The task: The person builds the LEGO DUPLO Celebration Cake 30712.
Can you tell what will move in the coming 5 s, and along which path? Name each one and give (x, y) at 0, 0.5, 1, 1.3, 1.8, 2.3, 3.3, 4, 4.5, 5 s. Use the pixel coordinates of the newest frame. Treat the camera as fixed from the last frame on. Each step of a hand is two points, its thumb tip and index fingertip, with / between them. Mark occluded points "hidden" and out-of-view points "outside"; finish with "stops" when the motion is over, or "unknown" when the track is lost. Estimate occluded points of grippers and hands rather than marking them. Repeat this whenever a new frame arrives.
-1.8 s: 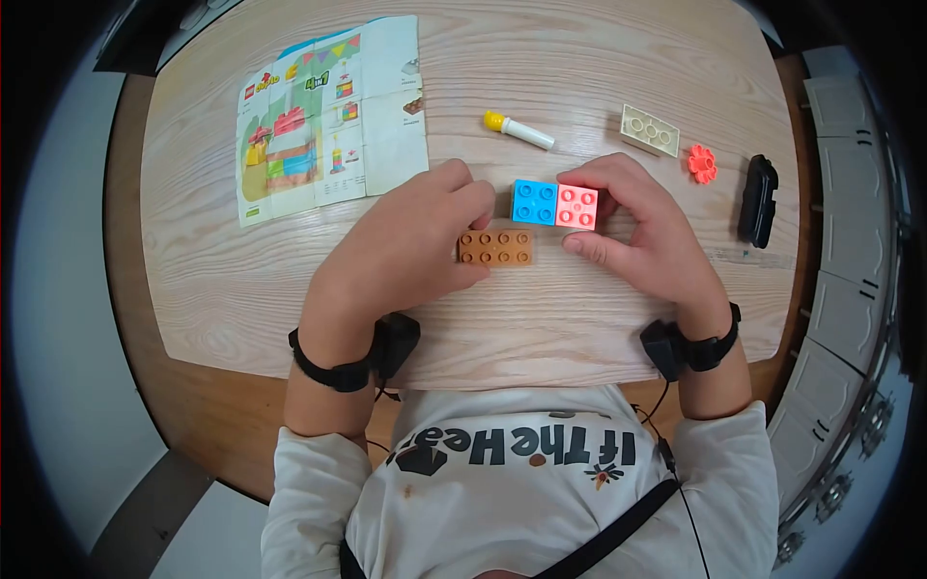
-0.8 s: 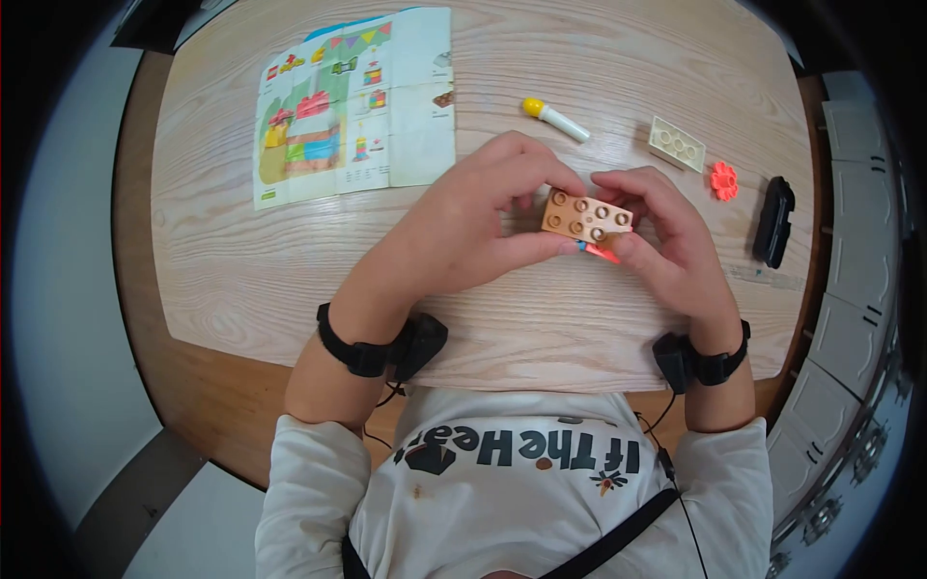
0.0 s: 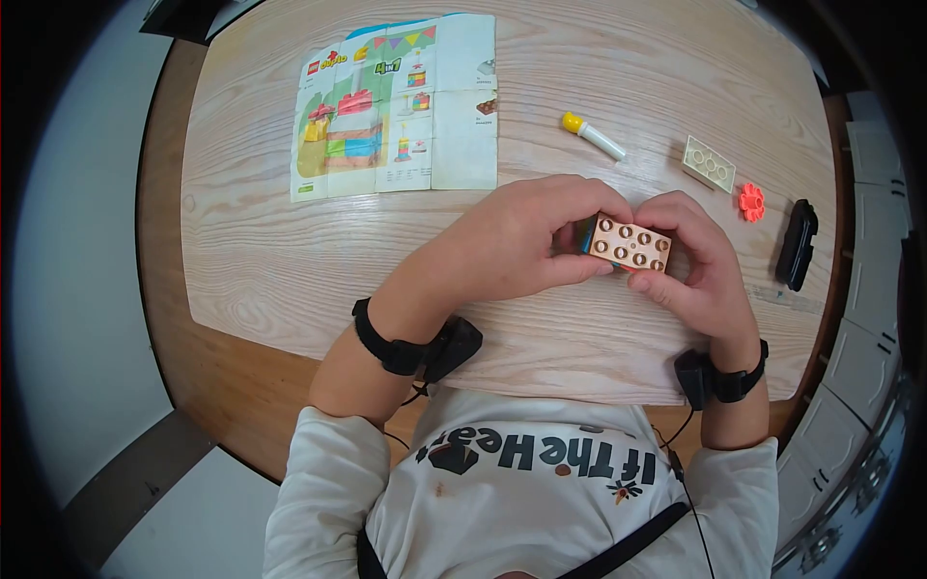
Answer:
coral pink flower piece: (750, 203) (750, 203) (750, 203) (750, 203) (750, 203) (750, 203) (750, 203) (761, 217) (689, 218) (646, 247)
left hand: (594, 272)/(621, 223) (588, 271)/(619, 221) (602, 282)/(634, 228) (596, 273)/(630, 226) (601, 276)/(635, 227) (603, 280)/(639, 232) (603, 278)/(627, 232) stops
right hand: (625, 294)/(629, 221) (639, 262)/(649, 238) (637, 251)/(651, 239) (641, 244)/(644, 236) (642, 246)/(641, 236) (644, 245)/(639, 234) (757, 191)/(765, 167) (737, 206)/(752, 181) (677, 229)/(669, 182) (637, 274)/(631, 234)

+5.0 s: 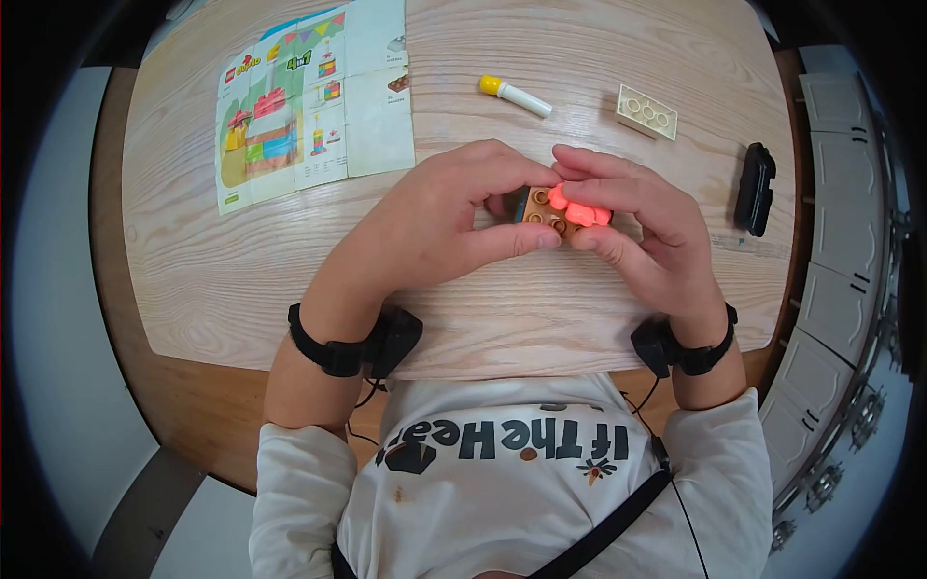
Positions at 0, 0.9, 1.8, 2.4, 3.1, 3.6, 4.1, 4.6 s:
brown 2x4 DUPLO plate: (565, 214) (565, 208) (569, 201) (558, 192) (550, 186) stops
coral pink flower piece: (581, 204) (575, 214) (576, 202) (566, 193) (557, 185) stops
white curved DUPLO brick: (646, 113) (646, 113) (638, 119) (653, 139) (613, 162) (630, 154) stops
white toy candle with yellow flame: (516, 96) (516, 96) (516, 96) (516, 96) (516, 96) (555, 101) (606, 116) (590, 140)
left hand: (537, 245)/(553, 188) (540, 243)/(554, 188) (521, 235)/(548, 173) (512, 222)/(537, 164) (492, 119)/(499, 85) (535, 118)/(544, 90) (574, 129)/(583, 100) (586, 143)/(592, 106)
right hand: (575, 235)/(561, 191) (566, 255)/(559, 230) (637, 143)/(648, 114) (638, 157)/(646, 109) (632, 163)/(630, 148) (644, 165)/(648, 134) (647, 155)/(656, 132) (602, 162)/(609, 129)

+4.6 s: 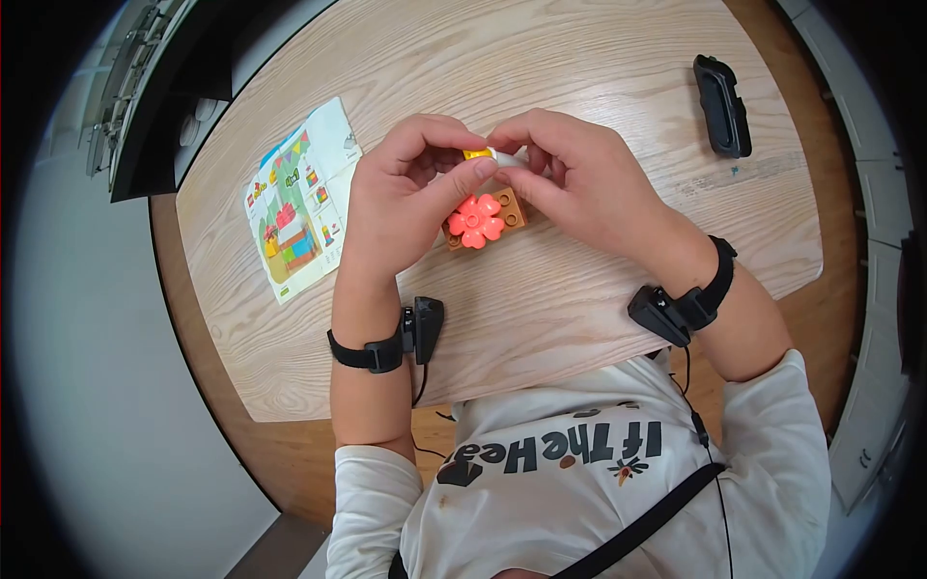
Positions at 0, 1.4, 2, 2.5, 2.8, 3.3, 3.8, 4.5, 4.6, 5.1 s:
white curved DUPLO brick: (526, 152) (526, 152) (526, 152) (526, 152) (526, 152) (526, 152) (563, 100) (559, 91) stops
white toy candle with yellow flame: (492, 158) (563, 114) (561, 117) (555, 124) (556, 129) (562, 128) (588, 80) (578, 66) stops
left hand: (481, 165)/(475, 131) (486, 250)/(484, 184) stops
right hand: (509, 171)/(500, 140) (557, 131)/(550, 109) (552, 134)/(551, 114) (553, 136)/(547, 118) (553, 142)/(549, 128) (562, 169)/(547, 122) (589, 120)/(585, 79) (604, 88)/(600, 33) (584, 98)/(583, 42) (513, 242)/(496, 184)

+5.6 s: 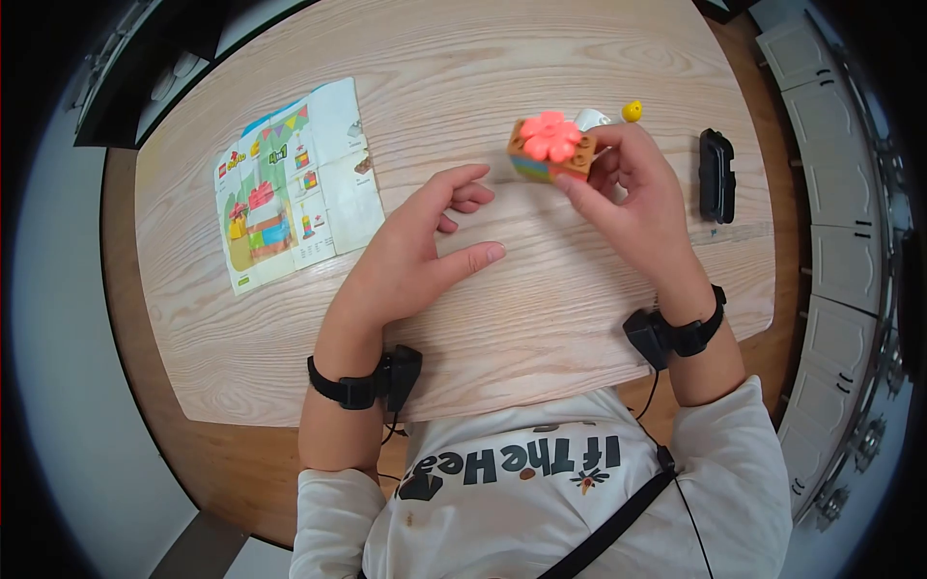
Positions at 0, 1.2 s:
brown 2x4 DUPLO plate: (552, 146) (599, 119)
blue, pink, green and yellow brick stack: (539, 168) (581, 135)
coral pink flower piece: (550, 136) (604, 112)
left hand: (497, 255)/(486, 176) (496, 253)/(492, 196)
right hand: (558, 181)/(576, 149) (592, 150)/(629, 129)

